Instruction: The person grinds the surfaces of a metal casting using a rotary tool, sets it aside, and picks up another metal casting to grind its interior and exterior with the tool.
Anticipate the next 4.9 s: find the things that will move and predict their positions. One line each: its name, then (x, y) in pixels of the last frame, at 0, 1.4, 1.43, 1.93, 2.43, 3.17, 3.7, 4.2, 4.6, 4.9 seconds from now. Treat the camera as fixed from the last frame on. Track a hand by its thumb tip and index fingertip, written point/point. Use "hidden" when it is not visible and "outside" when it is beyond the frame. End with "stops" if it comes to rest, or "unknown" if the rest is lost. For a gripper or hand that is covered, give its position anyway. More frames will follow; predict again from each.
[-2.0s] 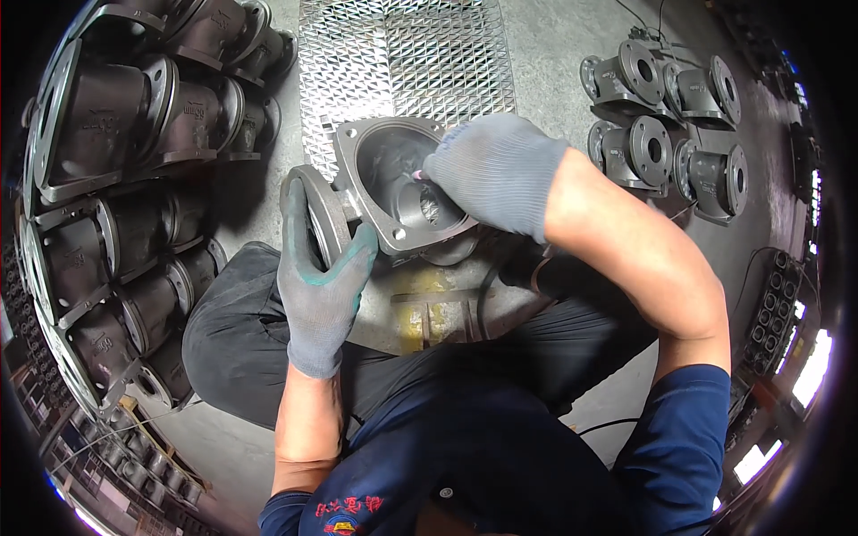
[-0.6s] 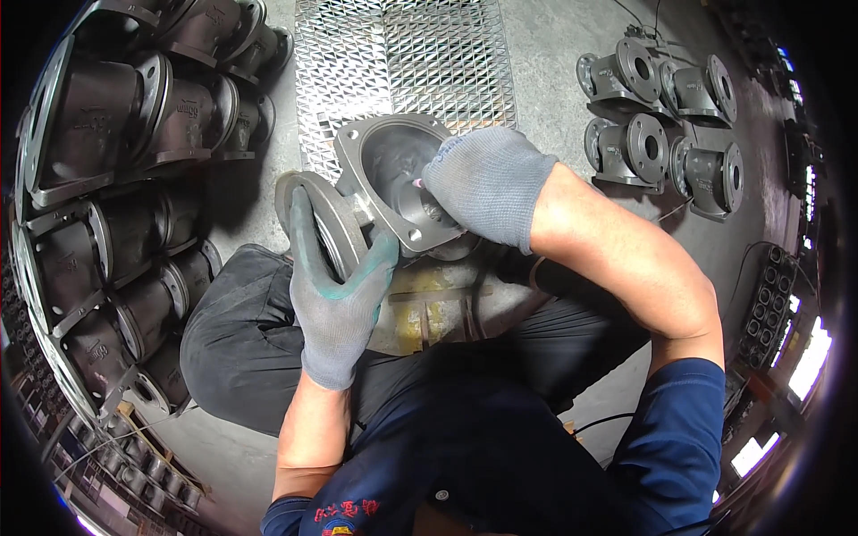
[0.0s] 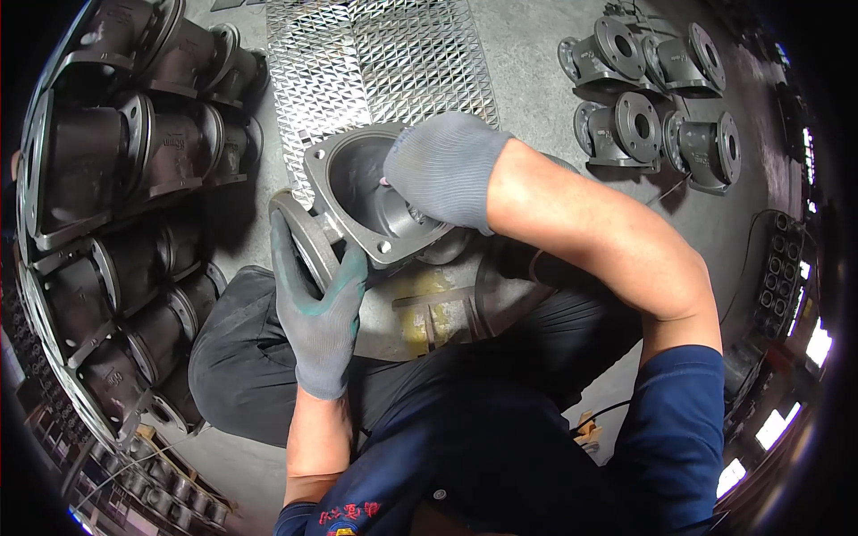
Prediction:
grey flanged metal valve casting: (370, 202) (368, 227) (364, 229) (360, 234) (355, 239) (369, 235) (367, 230) (362, 242) (363, 244) (369, 246)
rotary grinder with pink tip and hose: (409, 177) (491, 251) (486, 251) (463, 254) (412, 221) (495, 225) (492, 234) (440, 256) (432, 232) (432, 235)
left hand: (359, 262)/(290, 221) (364, 266)/(273, 222) (362, 267)/(276, 225) (370, 294)/(260, 244) (384, 311)/(274, 250) (390, 286)/(280, 210) (315, 248)/(300, 211) (307, 271)/(288, 239) (316, 277)/(296, 235) (320, 279)/(300, 237)
right hand: (412, 186)/(422, 184) (505, 268)/(486, 222) (500, 273)/(481, 231) (477, 280)/(460, 235) (427, 238)/(400, 193) (504, 250)/(491, 205) (504, 263)/(493, 217) (453, 278)/(447, 238) (437, 259)/(436, 242) (437, 261)/(434, 247)

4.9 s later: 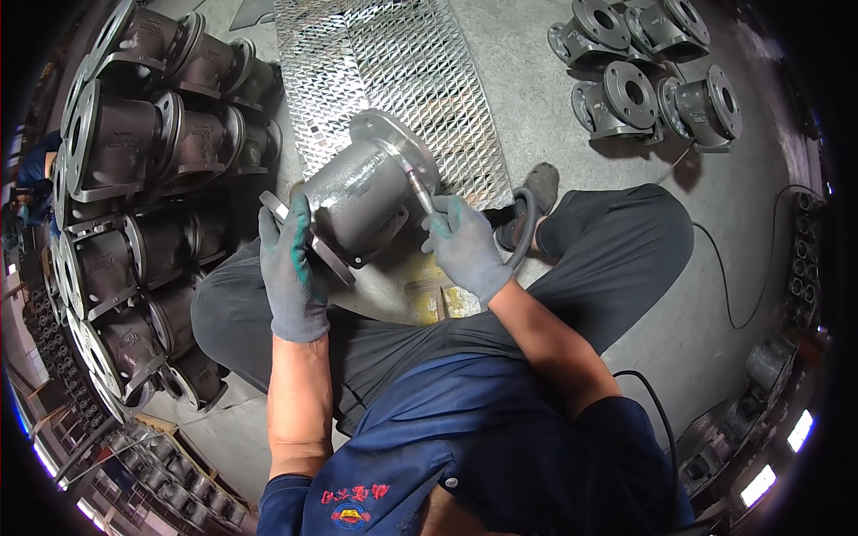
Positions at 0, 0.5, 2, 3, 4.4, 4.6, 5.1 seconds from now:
grey flanged metal valve casting: (357, 197) (356, 196) (356, 184) (358, 216) (355, 219) (357, 218) (347, 210)
rotary grinder with pink tip and hose: (425, 198) (426, 203) (455, 182) (440, 220) (438, 231) (449, 202) (460, 205)
left hand: (313, 227)/(297, 189) (318, 232)/(300, 192) (366, 233)/(268, 176) (314, 223)/(271, 205) (314, 226)/(284, 214) (313, 216)/(276, 216) (303, 230)/(278, 200)
right hand: (430, 222)/(429, 212) (438, 222)/(438, 205) (467, 207)/(459, 172) (450, 235)/(433, 199) (448, 245)/(435, 213) (458, 219)/(445, 191) (445, 229)/(454, 220)

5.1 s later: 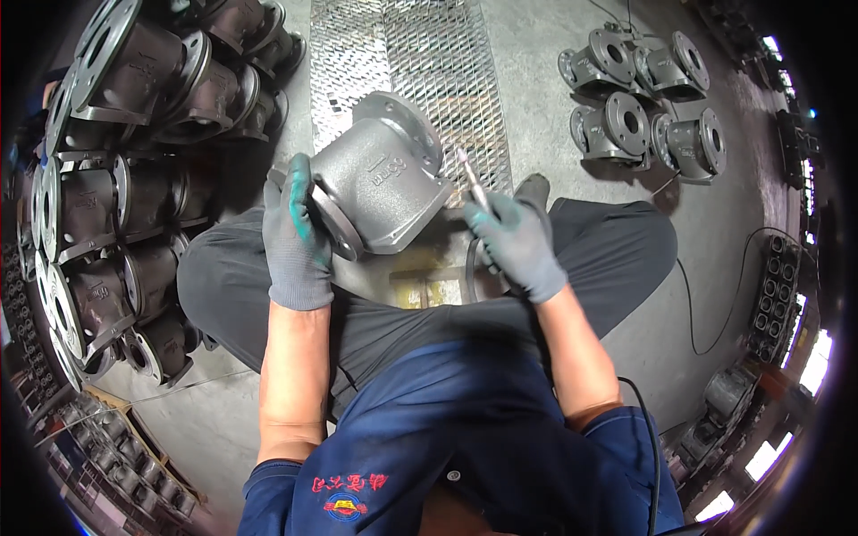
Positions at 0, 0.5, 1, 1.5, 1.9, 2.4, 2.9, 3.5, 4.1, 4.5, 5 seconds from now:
grey flanged metal valve casting: (370, 178) (378, 159) (380, 178) (396, 163) (404, 161) (404, 164) (406, 161) (378, 134) (385, 137) (371, 150) (378, 145)
rotary grinder with pink tip and hose: (479, 192) (464, 158) (434, 140) (447, 132) (449, 105) (436, 100) (424, 94) (499, 130) (495, 162) (463, 192) (476, 195)
left hand: (322, 191)/(300, 156) (368, 196)/(339, 193) (307, 153)/(276, 145) (332, 166)/(325, 152) (333, 160)/(333, 168) (341, 171)/(331, 155) (336, 167)/(340, 153) (364, 166)/(310, 131) (388, 185)/(313, 124) (367, 188)/(297, 159) (391, 190)/(312, 125)
right hand: (464, 211)/(467, 206) (427, 176)/(434, 176) (423, 162)/(396, 128) (451, 153)/(439, 97) (460, 105)/(448, 94) (434, 97)/(431, 97) (437, 96)/(440, 92) (509, 140)/(502, 130) (506, 174)/(496, 146) (473, 211)/(461, 174) (483, 212)/(478, 177)

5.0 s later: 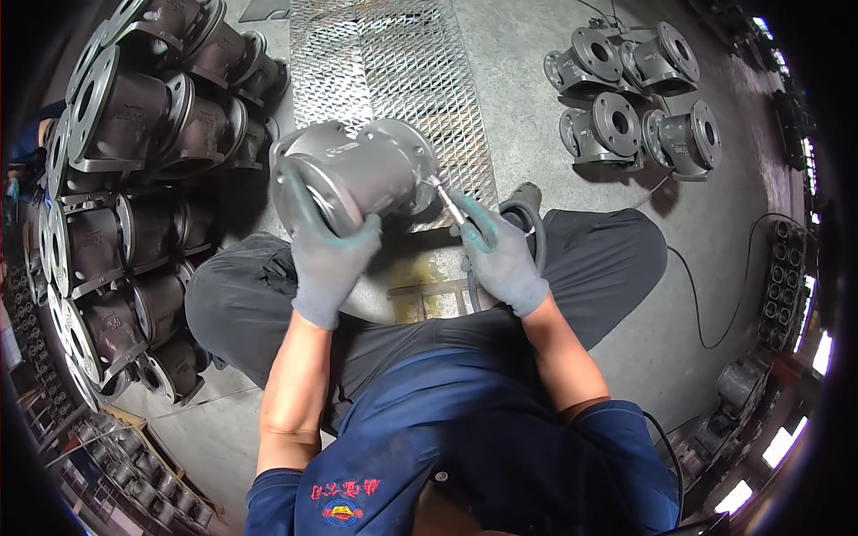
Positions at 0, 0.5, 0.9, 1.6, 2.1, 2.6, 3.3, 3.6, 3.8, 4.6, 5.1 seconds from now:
grey flanged metal valve casting: (355, 177) (363, 197) (365, 194) (364, 197) (363, 195) (371, 183) (364, 200) stops
rotary grinder with pink tip and hose: (457, 216) (441, 212) (434, 206) (430, 202) (425, 205) (404, 217) (469, 215) (438, 217) (428, 196) (428, 211) (432, 204)
left hand: (371, 220)/(291, 163) (342, 212)/(281, 198) (353, 206)/(286, 196) (329, 205)/(272, 198) (334, 220)/(290, 190) (362, 241)/(295, 181) (326, 169)/(299, 160) (310, 194)/(295, 172) (313, 200)/(305, 172) (309, 190)/(294, 172) (319, 179)/(278, 183)
right hand: (465, 232)/(459, 197) (445, 223)/(436, 191) (438, 218)/(430, 190) (438, 218)/(427, 187) (436, 222)/(420, 188) (420, 225)/(400, 189) (478, 230)/(468, 198) (443, 228)/(432, 196) (436, 208)/(425, 181) (436, 219)/(428, 196) (436, 214)/(430, 192)

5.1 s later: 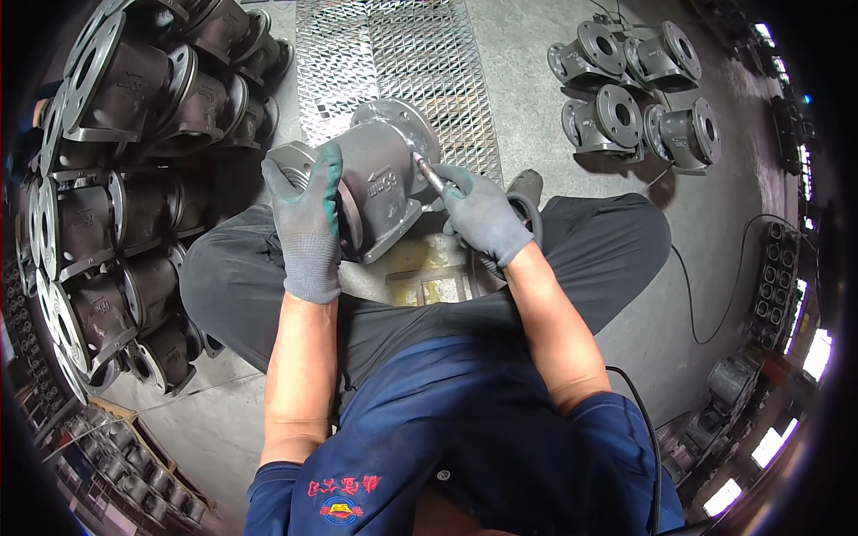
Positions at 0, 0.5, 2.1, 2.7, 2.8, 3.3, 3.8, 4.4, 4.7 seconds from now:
grey flanged metal valve casting: (365, 177) (363, 180) (345, 176) (369, 187) (371, 182) (232, 195) (226, 194) hidden hidden
rotary grinder with pink tip and hose: (437, 184) (449, 201) (418, 203) (510, 101) (513, 95) (461, 119) (465, 135) (500, 98) (681, 90)
left hand: (326, 152)/(279, 160) (325, 149)/(280, 160) (308, 180)/(262, 146) (408, 243)/(348, 151) (408, 238)/(364, 136) (251, 204)/(235, 135) (248, 210)/(238, 192) (242, 186)/(217, 157) (367, 25)/outside
right hand: (443, 193)/(435, 172) (457, 207)/(445, 187) (444, 195)/(418, 189) (523, 108)/(501, 89) (523, 100)/(502, 83) (467, 117)/(457, 106) (470, 136)/(463, 129) (495, 115)/(497, 104) (679, 97)/(658, 70)

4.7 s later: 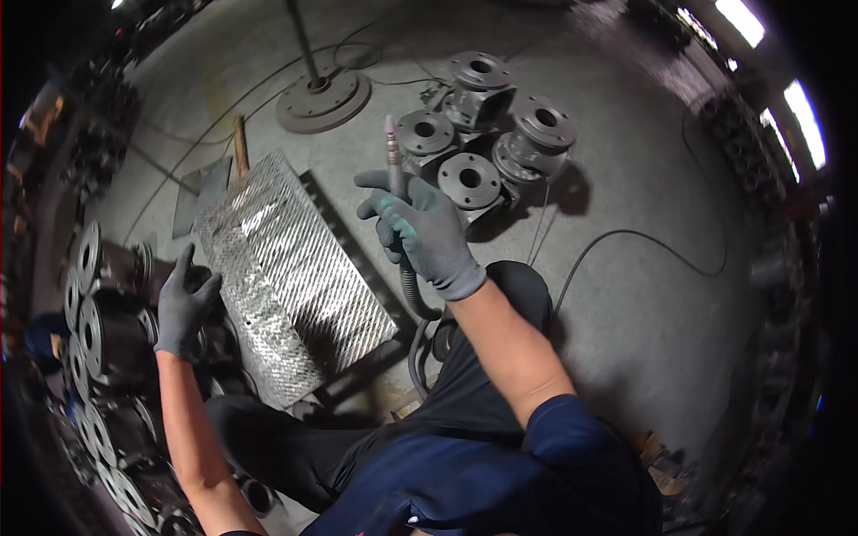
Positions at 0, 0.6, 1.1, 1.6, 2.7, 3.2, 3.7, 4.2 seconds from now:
rotary grinder with pink tip and hose: (397, 178) (550, 192) (552, 186) (584, 201) (299, 281) (322, 286) (355, 273) (342, 279)
grey flanged metal valve casting: (539, 138) (546, 138) (531, 140) (429, 232) (304, 327) (294, 333) (318, 321) (312, 315)
left hand: (224, 278)/(200, 241) (531, 149)/(553, 113) (537, 143)/(563, 131) (437, 217)/(466, 196) (265, 370)/(286, 363) (280, 355)/(280, 331) (260, 342)/(240, 337) (262, 337)/(263, 337)
right hand: (387, 195)/(373, 181) (547, 188)/(521, 176) (557, 187)/(527, 171) (575, 199)/(554, 177) (296, 296)/(306, 286) (316, 303)/(321, 288) (337, 282)/(348, 293) (329, 279)/(336, 304)

